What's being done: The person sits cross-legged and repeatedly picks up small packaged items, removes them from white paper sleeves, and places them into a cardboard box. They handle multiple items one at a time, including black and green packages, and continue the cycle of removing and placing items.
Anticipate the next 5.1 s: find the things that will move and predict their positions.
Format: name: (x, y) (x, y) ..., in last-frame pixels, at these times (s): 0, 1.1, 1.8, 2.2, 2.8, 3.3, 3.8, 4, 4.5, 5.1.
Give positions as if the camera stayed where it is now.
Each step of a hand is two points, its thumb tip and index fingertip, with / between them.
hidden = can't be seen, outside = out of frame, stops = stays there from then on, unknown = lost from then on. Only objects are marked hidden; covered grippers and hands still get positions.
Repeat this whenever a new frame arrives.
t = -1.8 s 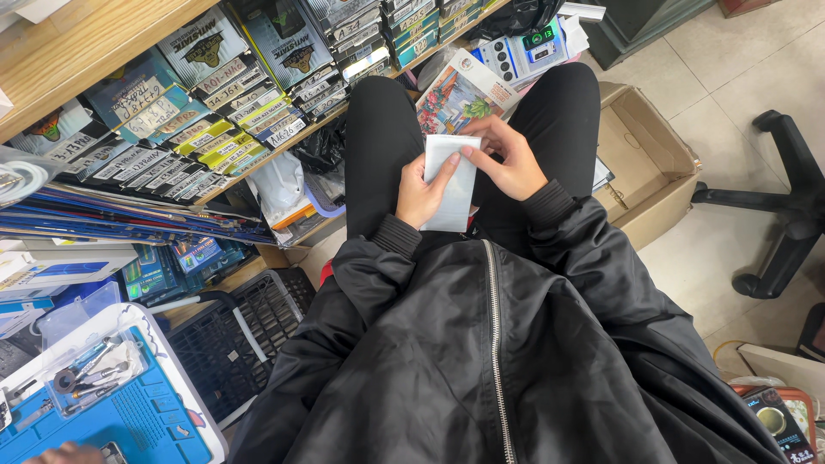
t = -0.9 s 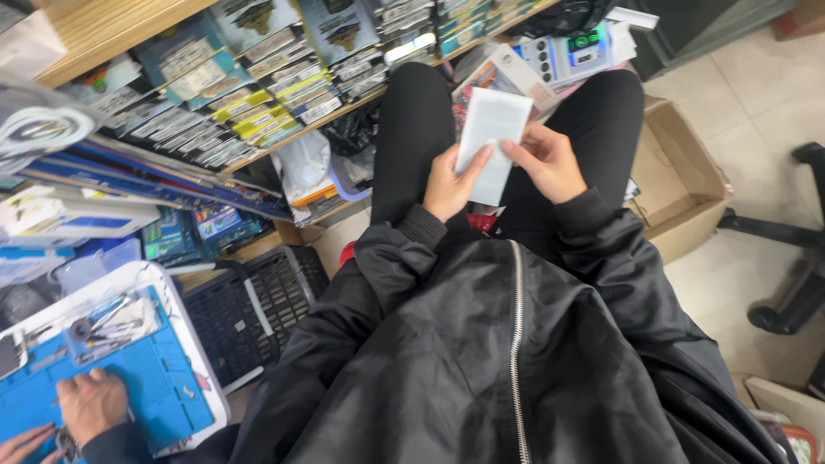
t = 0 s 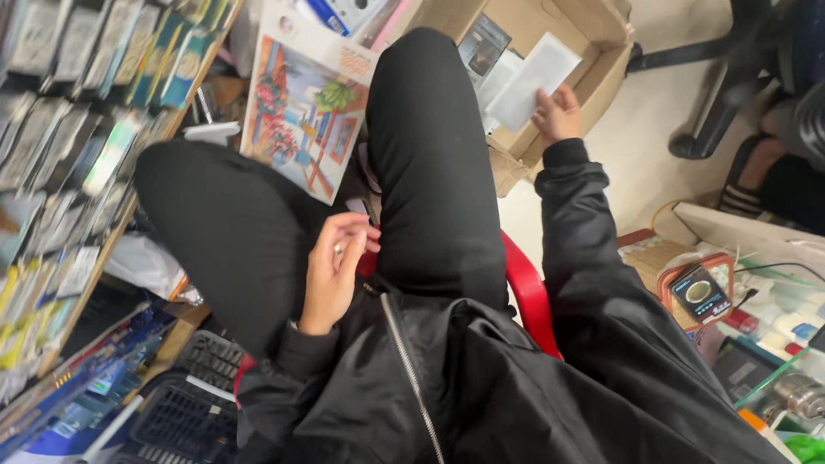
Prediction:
stack of white paper sleeves: (534, 82) (501, 89) (525, 80) (518, 76) (277, 244) (287, 243) (350, 225) (357, 220) (367, 221) (361, 239)
anti-static screen protector box labeled F9: hidden (519, 71) (519, 71) (519, 71) (519, 71) (519, 71) (519, 71) (516, 80) (516, 76) (533, 59)
left hand: (361, 232)/(367, 224) (366, 204)/(373, 202) (366, 199)/(374, 197) (325, 179)/(356, 167) (187, 204)/(229, 174) (223, 207)/(247, 181) (306, 186)/(332, 164) (317, 181)/(342, 164) (338, 189)/(356, 166) (333, 201)/(353, 173)
right hand: (540, 90)/(550, 86) (491, 90)/(504, 98) (518, 80)/(538, 69) (520, 101)/(527, 54) (350, 260)/(357, 236) (464, 133)/(445, 129) (505, 125)/(525, 127) (491, 133)/(529, 134) (500, 129)/(529, 128) (551, 99)/(558, 104)

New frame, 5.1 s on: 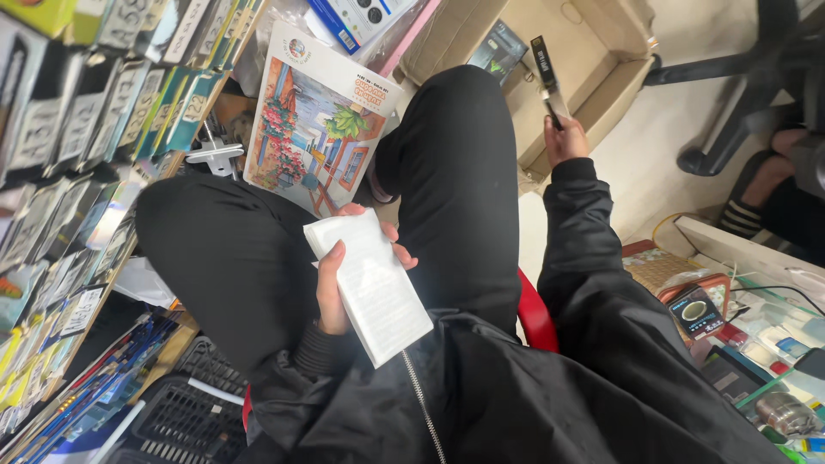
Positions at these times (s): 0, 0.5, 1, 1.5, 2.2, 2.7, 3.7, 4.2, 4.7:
stack of white paper sleeves: (369, 285) (348, 354) outside outside (152, 451) (162, 437) outside outside (185, 431)
anti-static screen protector box labeled F9: (548, 80) (647, 103) (474, 312) outside outside (185, 426) outside outside outside
left hand: (341, 248)/(362, 213) (313, 316)/(337, 282) outside/(209, 418) outside outside/(78, 456) outside/(93, 433) outside outside (188, 450)/(151, 445)
right hand: (562, 113)/(568, 119) (639, 130)/(619, 113) (555, 268)/(518, 243) (327, 442)/(259, 424) (283, 379)/(229, 383) (267, 354)/(159, 329) (298, 438)/(258, 380) (272, 436)/(250, 369) (256, 445)/(240, 369)

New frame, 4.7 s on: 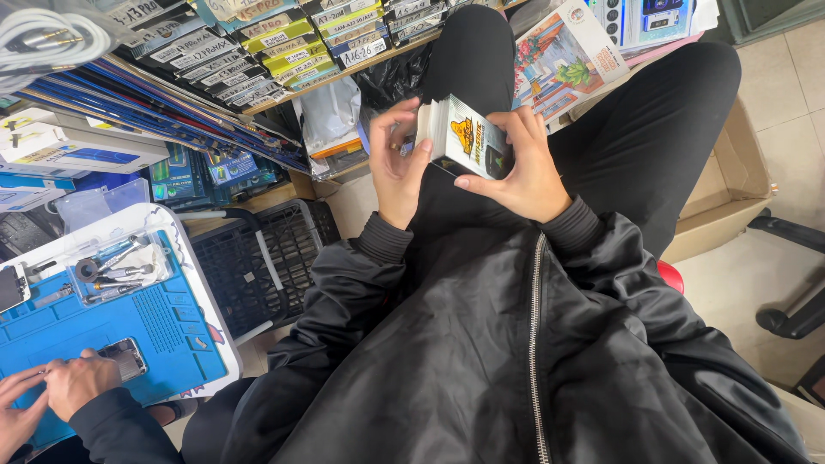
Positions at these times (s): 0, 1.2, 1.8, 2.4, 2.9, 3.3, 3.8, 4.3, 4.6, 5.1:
anti-static screen protector box labeled F9: (472, 140) (485, 139) (494, 131) (506, 130) (507, 128) (518, 119) outside outside (745, 105) (728, 108)
left hand: (427, 138)/(411, 114) (441, 140)/(441, 110) (463, 160)/(439, 121) (474, 157)/(467, 137) (472, 155)/(475, 139) (493, 138)/(458, 84) (610, 42)/(592, 33) (690, 81)/(679, 63) (671, 93)/(663, 67) (669, 98)/(661, 73)
right hand: (452, 184)/(484, 121) (453, 172)/(503, 104) (454, 167)/(513, 94) (467, 156)/(524, 91) (469, 158)/(519, 87) (497, 139)/(513, 87) (694, 67)/(677, 68) (746, 123)/(744, 116) (695, 162)/(683, 161) (686, 166)/(679, 165)

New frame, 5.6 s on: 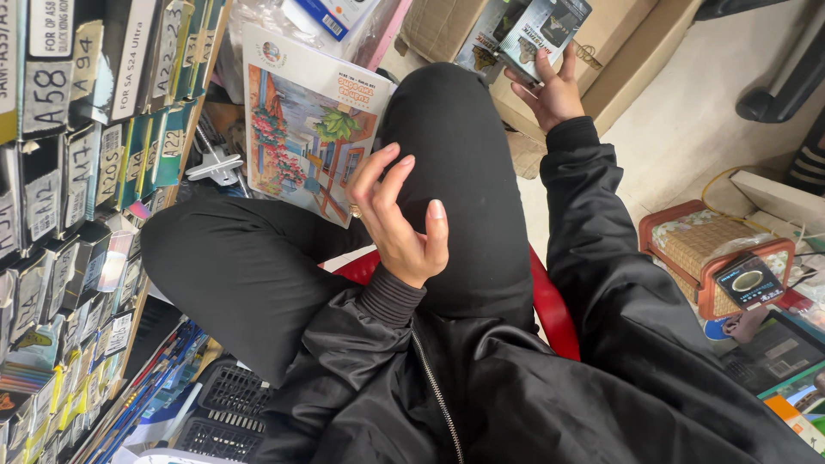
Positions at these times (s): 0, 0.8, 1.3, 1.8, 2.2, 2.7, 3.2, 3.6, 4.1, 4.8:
anti-static screen protector box labeled F9: (544, 34) (498, 33) (497, 40) (512, 20) (512, 20) hidden hidden hidden hidden hidden
anti-static screen protector box labeled A12: outside outside outside outside outside outside outside outside outside (271, 392)
left hand: (433, 204)/(408, 162) (434, 204)/(412, 164) (434, 206)/(412, 167) (436, 206)/(411, 161) (410, 248)/(389, 205) (212, 405)/(206, 392) (122, 345)/(19, 374) (104, 351)/(87, 351) outside (310, 418)/(227, 401)
right hand: (540, 50)/(566, 39) (493, 55)/(520, 44) (494, 62)/(517, 43) (503, 66)/(526, 51) (508, 48)/(513, 36) (424, 151)/(415, 138) (343, 220)/(343, 209) (346, 224)/(347, 211) (328, 273)/(319, 258) (304, 362)/(317, 359)

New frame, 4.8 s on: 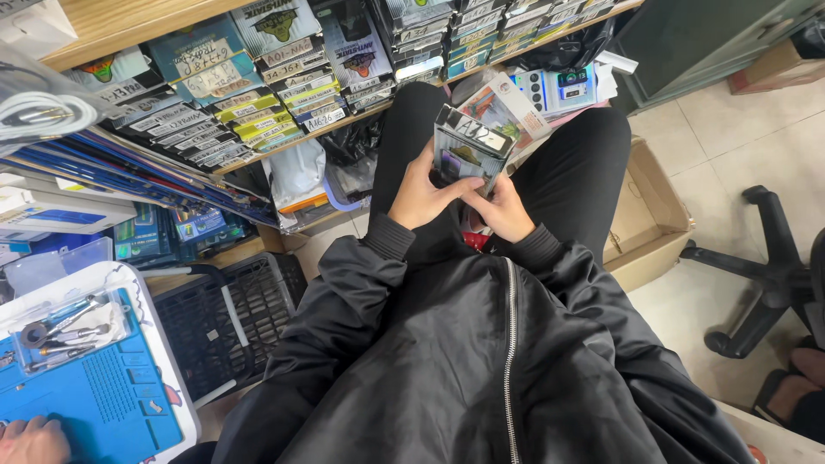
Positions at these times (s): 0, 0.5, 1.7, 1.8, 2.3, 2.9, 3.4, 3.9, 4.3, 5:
anti-static screen protector box labeled A12: (469, 152) (447, 159) (435, 159) (434, 159) (435, 160) (431, 158) (432, 159) (436, 158) (432, 160) (428, 150)
stack of white paper sleeves: hidden hidden hidden hidden hidden (486, 159) (487, 159) (493, 154) (495, 155) (510, 142)
left hand: (480, 179)/(458, 130) (441, 174)/(467, 144) (441, 181)/(449, 126) (439, 179)/(448, 127) (439, 180)/(453, 130) (438, 180)/(450, 126) (440, 179)/(452, 127) (439, 182)/(452, 127) (438, 183)/(449, 127) (447, 173)/(434, 118)
right hand: (460, 183)/(462, 192) (490, 151)/(497, 136) (481, 167)/(481, 152) (479, 168)/(481, 155) (472, 175)/(472, 173) (483, 170)/(481, 171) (473, 181)/(479, 176) (482, 169)/(489, 165) (487, 165)/(495, 160) (525, 144)/(532, 131)

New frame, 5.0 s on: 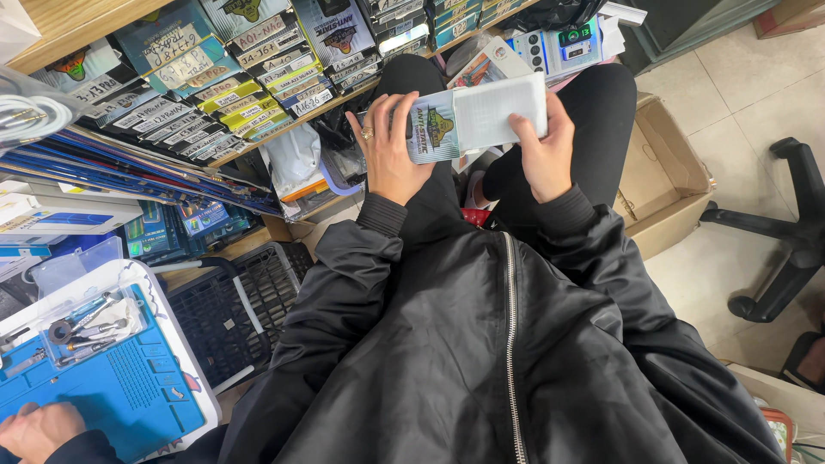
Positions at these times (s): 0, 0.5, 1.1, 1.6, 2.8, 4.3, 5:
stack of white paper sleeves: (500, 112) (506, 108) (543, 101) (522, 101) (493, 120) (506, 111) (502, 118)
left hand: (438, 150)/(417, 94) (435, 137)/(398, 94) (410, 132)/(380, 96) (431, 152)/(415, 93) (431, 155)/(424, 100) (432, 157)/(428, 99) (431, 156)/(432, 103)
right hand: (516, 113)/(523, 99) (542, 113)/(551, 103) (585, 110)/(597, 101) (539, 132)/(509, 126) (493, 137)/(472, 135) (515, 132)/(490, 123) (509, 136)/(485, 131)

